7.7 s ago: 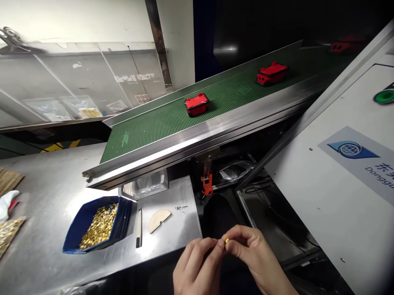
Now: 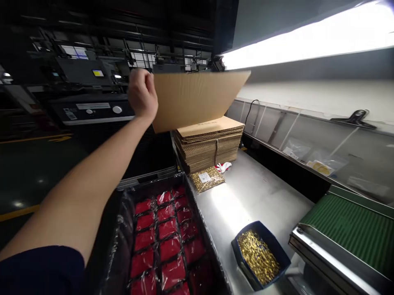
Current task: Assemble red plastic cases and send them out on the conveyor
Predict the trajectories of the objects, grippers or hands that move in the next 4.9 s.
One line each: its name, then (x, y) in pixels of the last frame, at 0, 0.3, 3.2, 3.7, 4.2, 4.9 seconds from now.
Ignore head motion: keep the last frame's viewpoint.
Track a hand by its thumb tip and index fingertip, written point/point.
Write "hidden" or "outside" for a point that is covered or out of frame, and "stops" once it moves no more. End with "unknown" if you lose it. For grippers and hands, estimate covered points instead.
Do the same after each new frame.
flat brown cardboard sheet: (197, 98) (179, 178) hidden (184, 236) stops
left hand: (149, 75)/(149, 82) (89, 194)/(96, 203) unknown

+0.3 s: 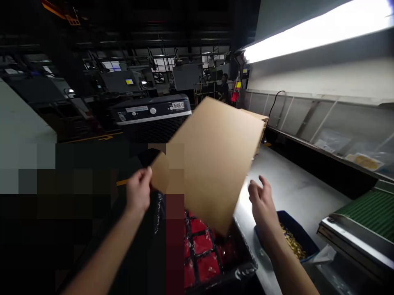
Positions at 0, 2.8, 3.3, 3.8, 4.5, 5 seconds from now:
flat brown cardboard sheet: (209, 160) hidden (211, 214) stops

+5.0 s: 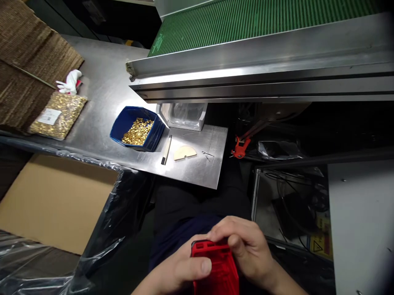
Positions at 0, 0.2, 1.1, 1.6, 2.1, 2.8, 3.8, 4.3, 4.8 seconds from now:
red plastic case with black trim: (215, 267) (214, 269) (211, 270) (213, 271) (221, 269) (188, 248) (194, 272) (194, 275) (199, 276)
small metal nail clipper: (207, 154) (207, 154) (207, 154) (207, 154) (207, 154) (207, 154) (197, 216) (185, 248) (188, 247)
left hand: (215, 270)/(230, 271) (212, 268)/(238, 260) (209, 254)/(236, 257) (212, 254)/(241, 266) (224, 256)/(230, 276) (162, 201)/(209, 217) (168, 226)/(201, 225) (178, 224)/(204, 224) (181, 224)/(209, 227)
right hand: (235, 249)/(214, 246) (247, 229)/(230, 235) (245, 214)/(242, 231) (225, 234)/(220, 239) (237, 240)/(222, 241) (230, 223)/(226, 217) (202, 221)/(201, 210) (200, 259)/(188, 246) (203, 256)/(190, 245)

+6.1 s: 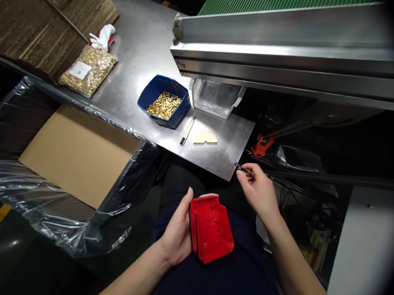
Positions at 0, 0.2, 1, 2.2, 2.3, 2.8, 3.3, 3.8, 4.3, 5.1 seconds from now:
red plastic case with black trim: (211, 229) (205, 211) (210, 200) (207, 208) (208, 206) (205, 204) (217, 222) (218, 231) (211, 234) (219, 260)
small metal nail clipper: (242, 169) (232, 160) (222, 151) stops
left hand: (193, 190)/(217, 197) (189, 181)/(215, 189) (190, 172)/(210, 168) (206, 201)/(209, 189) (209, 208)/(205, 184) (216, 232)/(195, 177) (214, 237)/(193, 193) (209, 217)/(218, 207) (202, 209)/(210, 208) (213, 242)/(218, 252)
right hand: (237, 174)/(240, 172) (230, 161)/(232, 159) (235, 204)/(215, 198) (215, 216)/(203, 204) (211, 218)/(200, 206) (210, 226)/(202, 222) (219, 228)/(205, 231) (228, 229)/(214, 230) (227, 230)/(223, 242) (225, 245)/(223, 258)

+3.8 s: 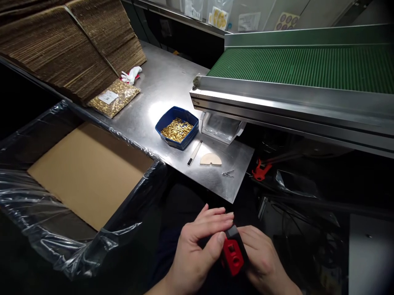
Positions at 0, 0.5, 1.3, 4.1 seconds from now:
red plastic case with black trim: (233, 252) (226, 254) (235, 282) (215, 268)
left hand: (227, 234)/(234, 225) (220, 226)/(226, 227) (233, 256)/(234, 272) unknown
right hand: (240, 252)/(226, 252) (238, 252)/(236, 266) (238, 270)/(236, 285) (226, 287)/(213, 239)

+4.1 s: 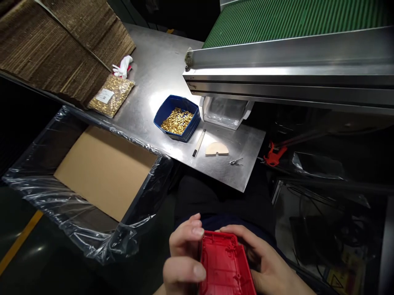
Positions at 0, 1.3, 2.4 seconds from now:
red plastic case with black trim: (223, 264) (200, 245) (227, 244)
beige half-round notched plate: (217, 149) (217, 149) (238, 220)
right hand: (235, 284)/(220, 233) (198, 202)/(202, 201) (232, 220)/(221, 214)

